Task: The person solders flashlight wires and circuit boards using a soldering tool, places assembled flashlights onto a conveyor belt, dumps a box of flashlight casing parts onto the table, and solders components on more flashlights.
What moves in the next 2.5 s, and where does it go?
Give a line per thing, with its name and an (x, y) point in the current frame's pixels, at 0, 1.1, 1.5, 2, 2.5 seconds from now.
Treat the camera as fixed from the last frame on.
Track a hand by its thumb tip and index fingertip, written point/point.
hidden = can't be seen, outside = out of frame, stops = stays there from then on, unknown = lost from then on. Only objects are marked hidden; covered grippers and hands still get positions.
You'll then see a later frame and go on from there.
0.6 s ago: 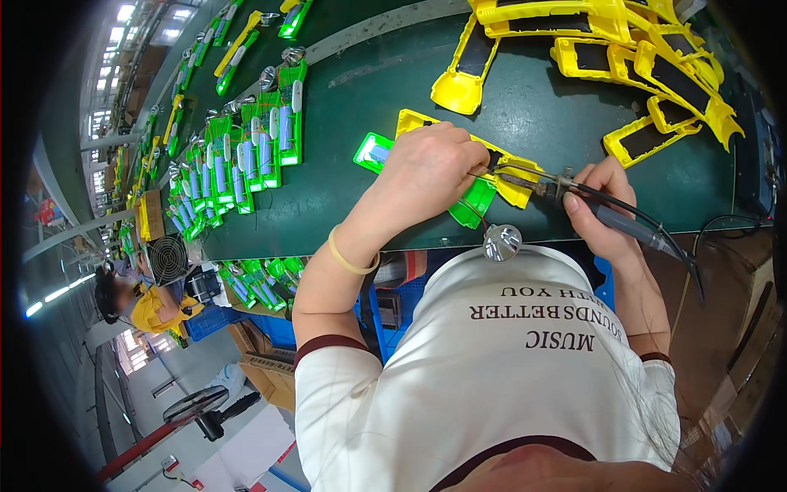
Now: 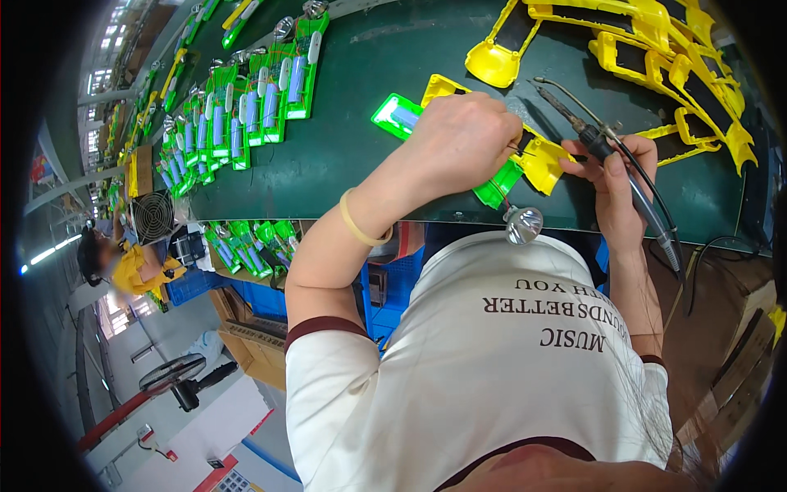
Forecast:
soldering iron with gray handle: (611, 160) (568, 184) (564, 176) (574, 180) (639, 174)
yellow flashlight casing with black panel: (516, 141) (487, 123) (484, 121) (487, 125) (499, 132)
left hand: (505, 145)/(503, 139) (436, 113)/(438, 105) stops
right hand: (612, 155)/(615, 146) (525, 161)/(551, 160) (519, 158)/(547, 153) (529, 161)/(553, 158) (647, 165)/(644, 159)

